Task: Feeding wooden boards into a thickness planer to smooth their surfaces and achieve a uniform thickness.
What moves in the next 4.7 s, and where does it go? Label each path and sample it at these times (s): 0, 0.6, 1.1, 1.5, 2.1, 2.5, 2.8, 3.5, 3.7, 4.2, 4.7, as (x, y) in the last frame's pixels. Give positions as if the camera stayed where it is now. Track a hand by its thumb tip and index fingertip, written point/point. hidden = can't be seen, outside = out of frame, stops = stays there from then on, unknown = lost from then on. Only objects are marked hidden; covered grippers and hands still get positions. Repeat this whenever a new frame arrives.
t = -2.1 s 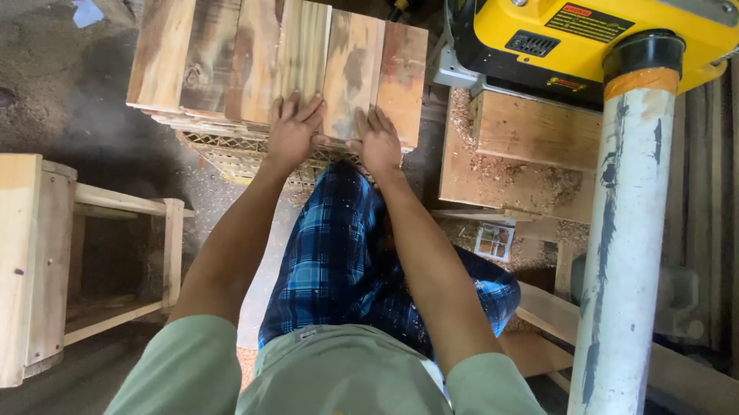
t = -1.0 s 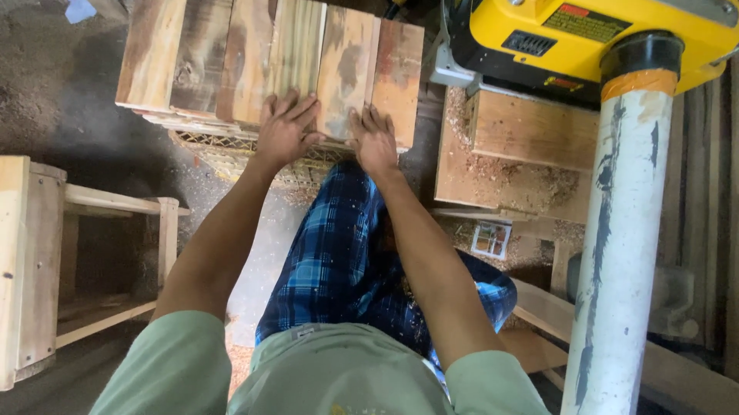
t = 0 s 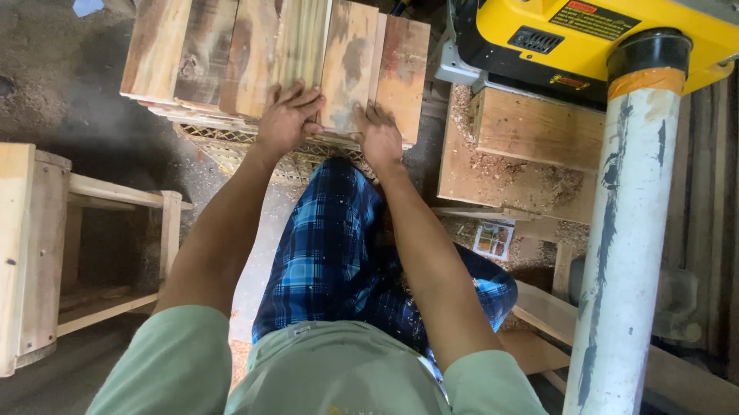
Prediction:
pale wooden board with a short reddish streak: hidden hidden hidden (542, 103) (542, 103) (542, 103) (542, 103) (535, 121) (541, 143) (519, 176) (542, 146)
left hand: (325, 134)/(326, 101) (329, 131)/(325, 102) (332, 133)/(322, 103) (398, 132)/(396, 111) (507, 123)/(513, 105) (446, 82)/(460, 62) (486, 112)/(503, 99) (517, 158)/(510, 133) (502, 183)/(498, 169) (491, 180)/(489, 172) (501, 153)/(507, 143)
right hand: (351, 137)/(354, 106) (352, 138)/(356, 105) (353, 143)/(358, 106) (403, 143)/(414, 119) (554, 140)/(576, 137) (471, 147)/(471, 127) (558, 133)/(574, 134) (538, 148)/(552, 150) (538, 169)/(539, 174) (516, 209)/(512, 200) (529, 180)/(541, 166)

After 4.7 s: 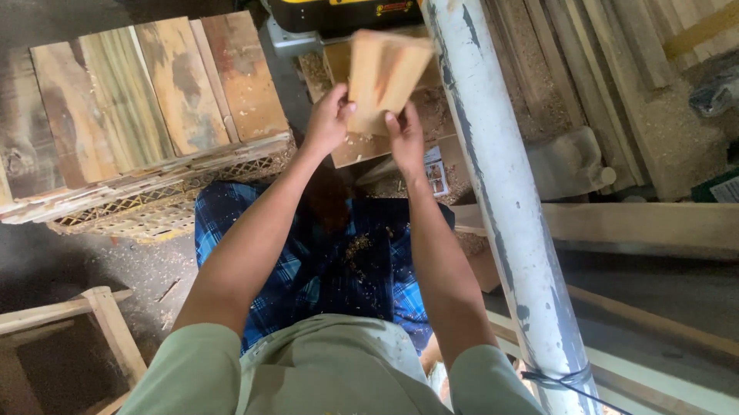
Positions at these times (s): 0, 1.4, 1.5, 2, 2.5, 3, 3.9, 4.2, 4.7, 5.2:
pale wooden board with a short reddish streak: (383, 78) (245, 80) (245, 80) (249, 72) stops
left hand: (354, 103)/(355, 90) (260, 147)/(232, 109) (261, 150)/(233, 110) (257, 144)/(239, 105) (259, 141)/(237, 105) (261, 141)/(240, 106) (260, 140)/(241, 105) (261, 139)/(239, 104) (259, 133)/(234, 102) (261, 140)/(240, 108)
right hand: (387, 115)/(391, 97) (252, 158)/(262, 103) (257, 150)/(261, 102) (268, 143)/(272, 101) (273, 144)/(269, 103) (282, 141)/(266, 102) stops

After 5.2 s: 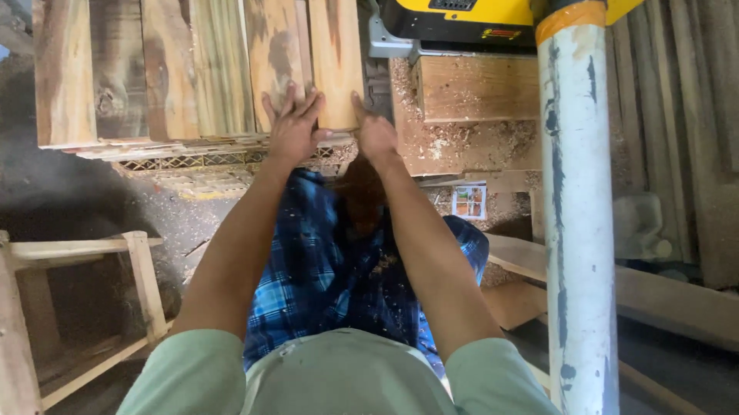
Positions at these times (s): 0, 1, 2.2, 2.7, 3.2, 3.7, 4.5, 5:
left hand: (336, 133)/(323, 96) (429, 139)/(442, 110) (423, 134)/(437, 108) (421, 135)/(435, 109) (418, 137)/(435, 110) (415, 145)/(431, 112) (424, 120)/(435, 107) (421, 126)/(435, 106)
right hand: (354, 135)/(351, 94) (461, 144)/(457, 108) (455, 144)/(457, 114) (453, 139)/(456, 112) stops

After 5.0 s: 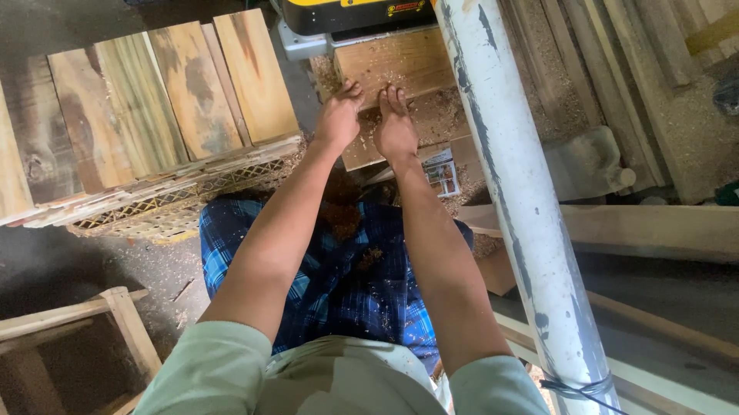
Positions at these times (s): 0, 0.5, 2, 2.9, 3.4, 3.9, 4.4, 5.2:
wooden board with a wide brown center stripe: hidden hidden (385, 39) (389, 58) (386, 70) (382, 133) (384, 85) (311, 107)
left hand: (355, 120)/(363, 97) (356, 123)/(363, 97) (337, 124)/(354, 98) (375, 89)/(372, 60) (383, 115)/(380, 107) (367, 139)/(367, 141) (360, 110)/(359, 103) (297, 134)/(298, 127)
right hand: (385, 124)/(383, 93) (385, 124)/(383, 93) (396, 78)/(424, 59) (414, 69)/(418, 75) (396, 113)/(429, 94) (396, 131)/(401, 126) (391, 108)/(398, 87) (332, 144)/(339, 118)

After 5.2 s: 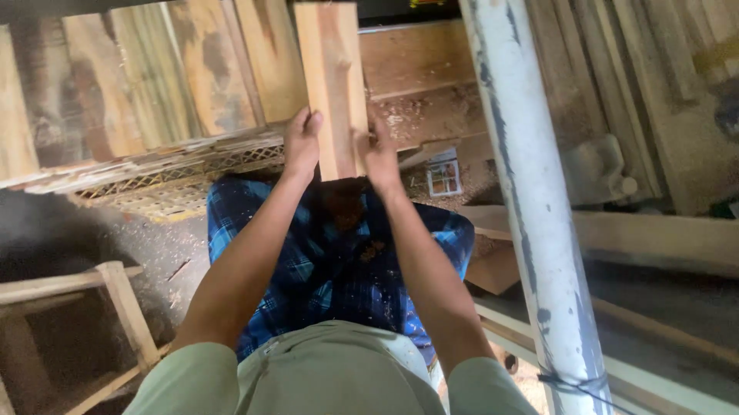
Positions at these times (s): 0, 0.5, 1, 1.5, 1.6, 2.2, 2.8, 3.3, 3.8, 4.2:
wooden board with a wide brown center stripe: (334, 90) (276, 56) stops
left hand: (316, 116)/(317, 110) (256, 59)/(232, 40) (289, 127)/(258, 86) (288, 126)/(261, 87) (288, 123)/(262, 87) (287, 126)/(263, 87) (287, 124)/(263, 88) (300, 103)/(282, 76) (346, 64)/(373, 35) (346, 42)/(367, 23)
right hand: (354, 127)/(363, 103) (296, 86)/(311, 51) (299, 130)/(299, 92) (312, 129)/(300, 92) (309, 125)/(297, 87) (313, 127)/(301, 88) (313, 126)/(303, 89) (322, 96)/(322, 74) (414, 85)/(413, 88) (424, 36)/(446, 43)

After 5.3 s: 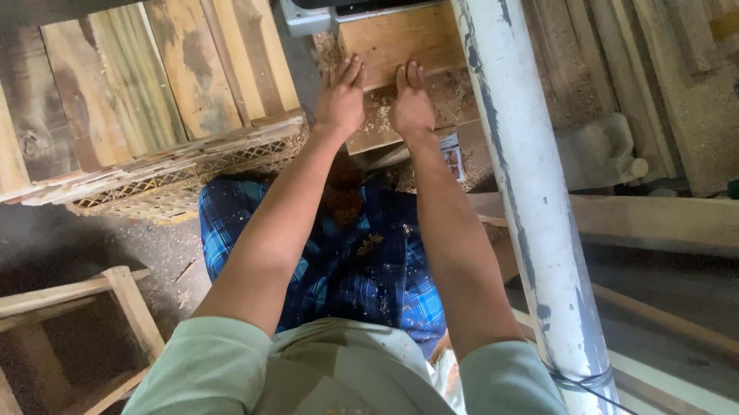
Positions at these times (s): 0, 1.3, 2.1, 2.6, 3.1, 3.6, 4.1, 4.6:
whitish wooden board: hidden (394, 5) (394, 5) (394, 5) (392, 15) (393, 12) (394, 13) (399, 26)
left hand: (351, 99)/(366, 65) (338, 105)/(366, 64) (339, 105)/(366, 65) (356, 66)/(366, 57) (375, 45)/(378, 22) (374, 36)/(377, 22) (378, 45)/(382, 29) (385, 69)/(388, 54)
right hand: (408, 102)/(402, 64) (411, 109)/(401, 66) (415, 113)/(402, 67) (413, 61)/(419, 43) (413, 29)/(402, 25) (414, 30)/(412, 13) (421, 33)/(412, 21) (424, 55)/(418, 46)

